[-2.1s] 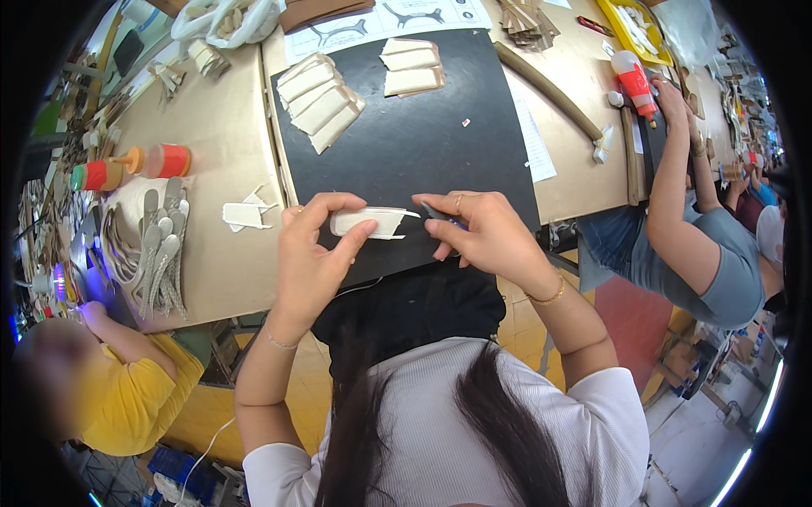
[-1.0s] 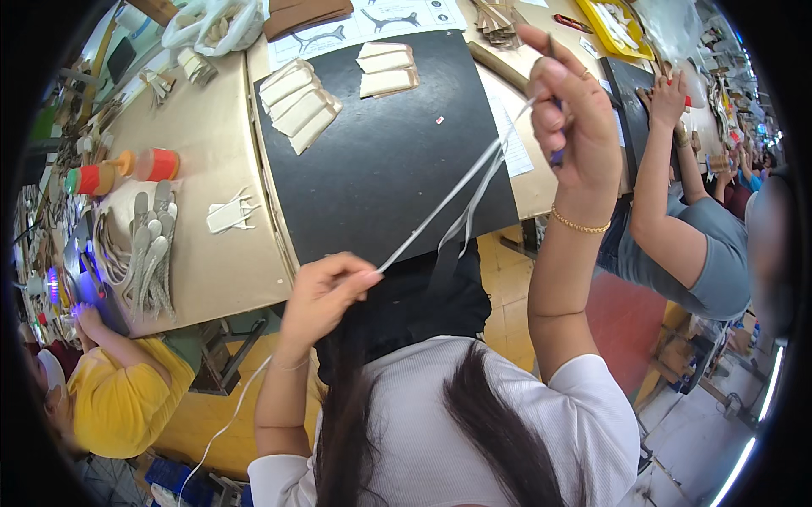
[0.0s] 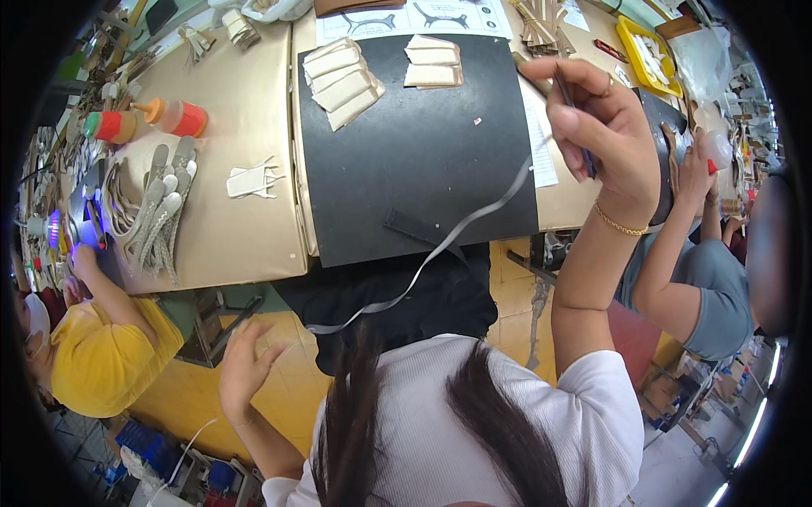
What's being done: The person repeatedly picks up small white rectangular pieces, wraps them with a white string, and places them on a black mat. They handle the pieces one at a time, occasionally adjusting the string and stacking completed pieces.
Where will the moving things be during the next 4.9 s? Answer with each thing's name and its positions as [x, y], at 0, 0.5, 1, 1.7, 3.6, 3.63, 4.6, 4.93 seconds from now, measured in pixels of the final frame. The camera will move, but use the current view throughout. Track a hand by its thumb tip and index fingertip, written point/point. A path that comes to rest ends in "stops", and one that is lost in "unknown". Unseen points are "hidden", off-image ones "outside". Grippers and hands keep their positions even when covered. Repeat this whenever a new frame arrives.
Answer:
white string: [438, 251] [493, 233] [437, 220] [451, 199] [452, 221] [452, 221] [467, 220] [465, 223]
blue-handled thread snips: [577, 127] [494, 102] [460, 118] hidden [413, 163] [413, 163] [456, 157] [454, 160]
left hand: [285, 352]/[276, 331] [499, 342]/[513, 322] [436, 173]/[409, 137] [447, 156]/[440, 152] [411, 237]/[403, 199] stops
right hand: [552, 103]/[519, 66] [434, 62]/[408, 26] [411, 97]/[381, 68] [464, 139]/[462, 141] [405, 178]/[409, 168] [405, 177]/[409, 168] [432, 169]/[449, 168] [435, 170]/[450, 167]

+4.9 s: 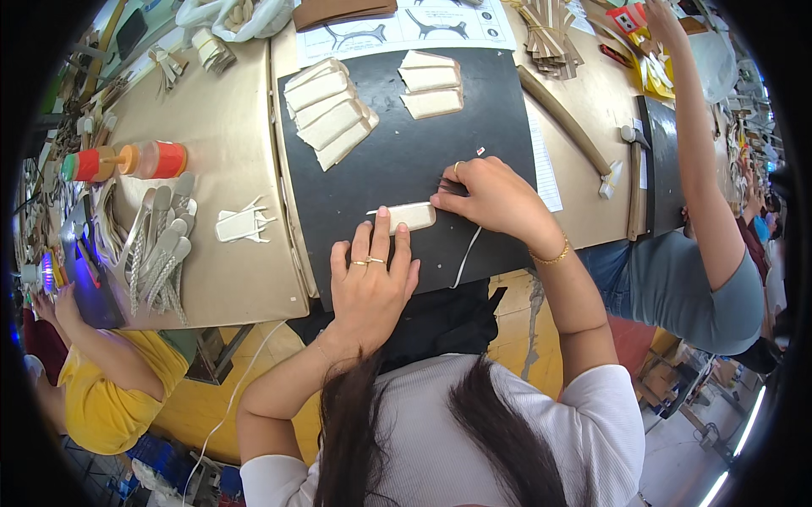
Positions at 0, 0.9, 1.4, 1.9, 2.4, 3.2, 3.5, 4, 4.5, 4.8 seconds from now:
white string: [467, 256] [458, 278] [455, 282] [457, 283] [466, 276] [457, 278] [456, 269] [457, 272] [450, 287] [449, 287]
blue-handled thread snips: [454, 188] [464, 245] [452, 254] [449, 252] [452, 218] [460, 232] [442, 195] [431, 208] [441, 247] [436, 251]
white rectangular piece: [410, 217] [422, 220] [419, 220] [412, 236] [417, 229] [418, 228] [421, 227] [423, 228] [417, 228] [414, 228]
left hand: [408, 265]/[399, 228] [404, 241]/[416, 209] [404, 241]/[415, 209] [396, 218]/[426, 206] [392, 237]/[397, 209] stops
right hand: [435, 200]/[449, 193] [462, 238]/[447, 215] [455, 243]/[441, 214] [461, 243]/[434, 212] [429, 220]/[429, 199] [432, 231]/[435, 219] [411, 197]/[425, 184] [434, 210]/[419, 193] [451, 235]/[420, 215] [445, 236]/[418, 214]

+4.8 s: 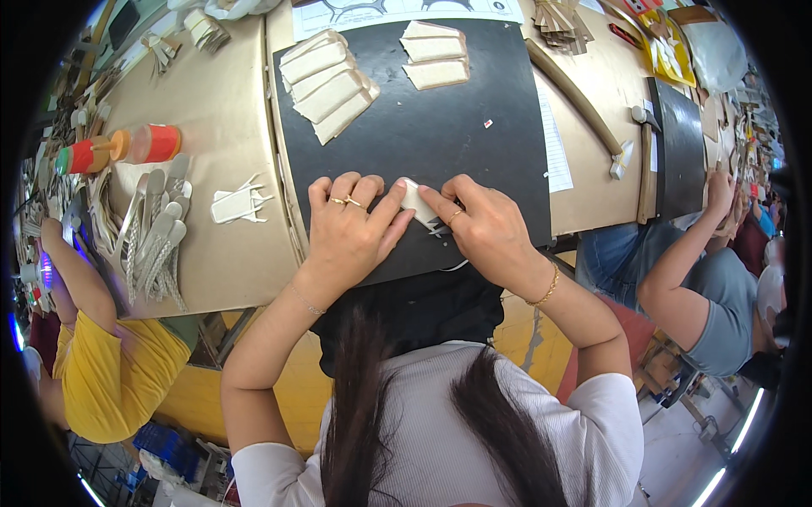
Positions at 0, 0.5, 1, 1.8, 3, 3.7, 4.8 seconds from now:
white string: [455, 266] [452, 268] [456, 270] [452, 272] [459, 273] [458, 256] [474, 242]
blue-handled thread snips: [441, 228] [437, 228] [435, 227] [434, 236] [441, 202] [452, 181] [525, 191]
white rectangular piece: [419, 204] [418, 205] [390, 197] [388, 193] [382, 203] [383, 206] [229, 220]
left hand: [400, 212]/[403, 185] [398, 211]/[403, 182] [380, 207]/[372, 173] [379, 202]/[371, 167] [379, 210]/[368, 188] [380, 210]/[370, 194] [312, 136]/[306, 117]
right hand: [451, 214]/[422, 190] [444, 217]/[420, 189] [439, 217]/[423, 193] [445, 227]/[426, 200] [444, 214]/[443, 188] [456, 190]/[454, 170] [489, 186]/[486, 176]

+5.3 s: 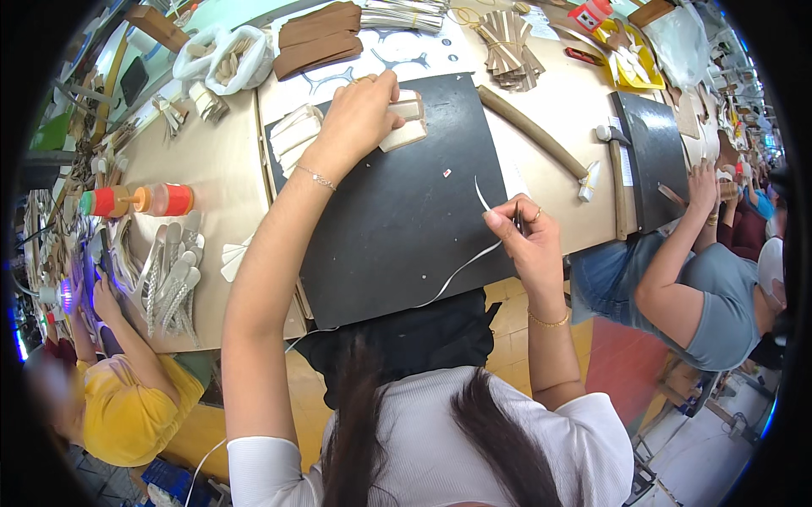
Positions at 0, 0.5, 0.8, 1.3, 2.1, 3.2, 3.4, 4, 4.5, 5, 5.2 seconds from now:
white string: [464, 266] [459, 261] [440, 294] [433, 295] [437, 286] [439, 289] [440, 284] [441, 294] [392, 238] [393, 238] [306, 347]
blue-handled thread snips: [519, 223] [507, 222] [407, 252] [377, 263] [399, 260] [409, 263] [430, 237] [429, 248] [421, 272] [414, 277] [408, 277]
white rectangular piece: [401, 110] [384, 233] [368, 251] [358, 255] [366, 254] [369, 254] [381, 251] [385, 251] [384, 251] [384, 251] [376, 264]
left hand: [396, 117]/[388, 100] [380, 228]/[386, 206] [365, 280]/[363, 253] [382, 293]/[367, 269] [382, 293]/[369, 262] [367, 276]/[375, 248] [377, 270]/[386, 241] [382, 269]/[386, 241] [384, 270]/[386, 237] [379, 262]/[382, 238] [366, 253]/[383, 237]
right hand: [484, 213]/[483, 213] [467, 214]/[466, 202] [409, 241]/[390, 231] [375, 252]/[361, 241] [400, 249]/[382, 236] [415, 251]/[397, 236] [407, 242]/[403, 215] [416, 249]/[412, 238] [432, 265]/[404, 241] [425, 270]/[408, 243] [421, 268]/[408, 245]

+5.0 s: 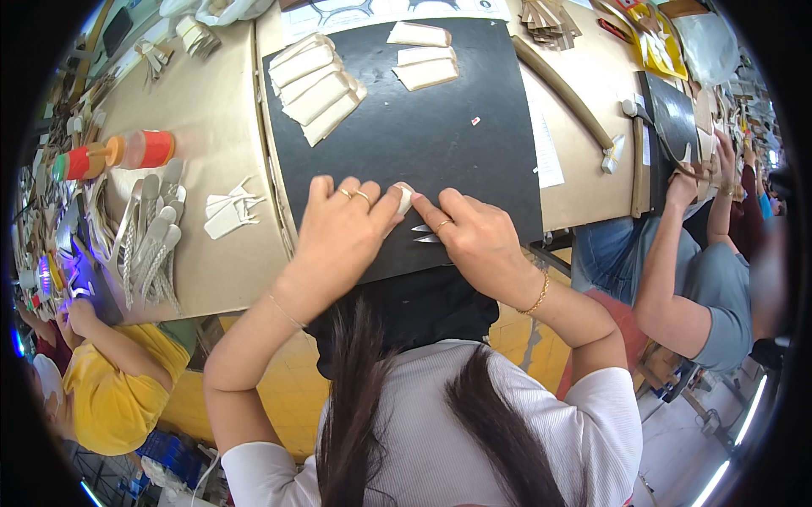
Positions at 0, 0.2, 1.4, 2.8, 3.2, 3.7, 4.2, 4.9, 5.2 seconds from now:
white string: [409, 189] [304, 315] [452, 255] [324, 307] [321, 297] [320, 301] [324, 300] [424, 275] [424, 272]
blue-handled thread snips: [428, 234] [422, 234] [444, 193] [413, 244] [403, 244] [419, 250] [412, 250] [437, 242] [426, 228]
white rectangular piece: [397, 203] [387, 218] [388, 217] [391, 217] [381, 214] [376, 211] [376, 211] [374, 223] [371, 221]
left hand: [389, 216]/[393, 189] [373, 205]/[395, 187] [375, 222]/[377, 192] [382, 220]/[378, 193] [372, 219]/[378, 191] [364, 215]/[363, 184] [367, 216]/[362, 181] [369, 229]/[361, 204] [368, 224]/[358, 199]
right hand: [440, 227]/[424, 195] [437, 224]/[423, 198] [430, 193]/[448, 183] [427, 241]/[406, 205] [418, 237]/[396, 202] [431, 243]/[410, 212] [427, 245]/[411, 214] [434, 252]/[439, 228] [429, 240]/[429, 219]

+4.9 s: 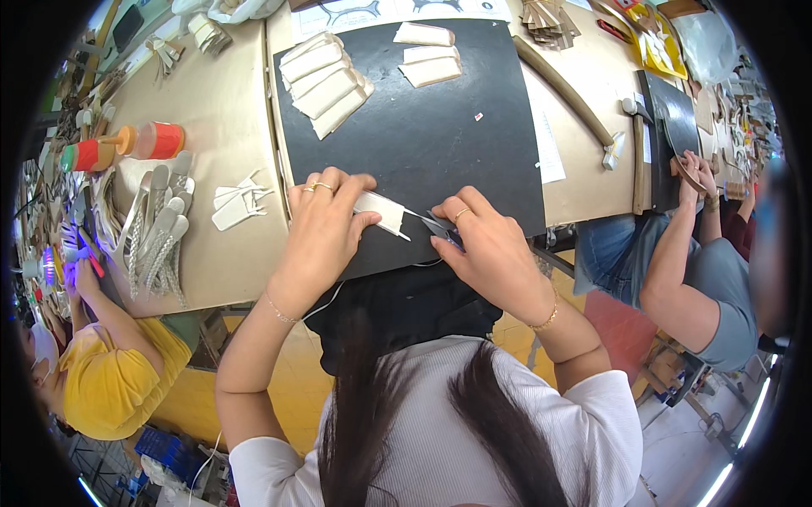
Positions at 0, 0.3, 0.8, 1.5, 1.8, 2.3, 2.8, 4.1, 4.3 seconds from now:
white string: [429, 264] [429, 261] [426, 261] [420, 264] [421, 263] [433, 253] [400, 269] [466, 252] [452, 254]
blue-handled thread snips: [441, 231] [431, 217] [427, 215] [421, 214] [421, 214] [467, 222] [495, 196] [570, 171] [521, 170]
white rectangular piece: [379, 212] [377, 209] [378, 212] [374, 215] [372, 214] [370, 212] [242, 216] stops
white rectangular piece: [431, 72] [431, 72] [431, 72] [431, 72] [431, 72] [431, 72] [431, 72] [390, 189] [389, 192]
right hand: [439, 240]/[443, 216] [434, 229]/[433, 209] [429, 225]/[427, 203] [422, 221]/[421, 202] [426, 218]/[424, 200] [439, 232]/[467, 219] [467, 189]/[461, 190] [552, 144]/[543, 142] [487, 156]/[481, 155]

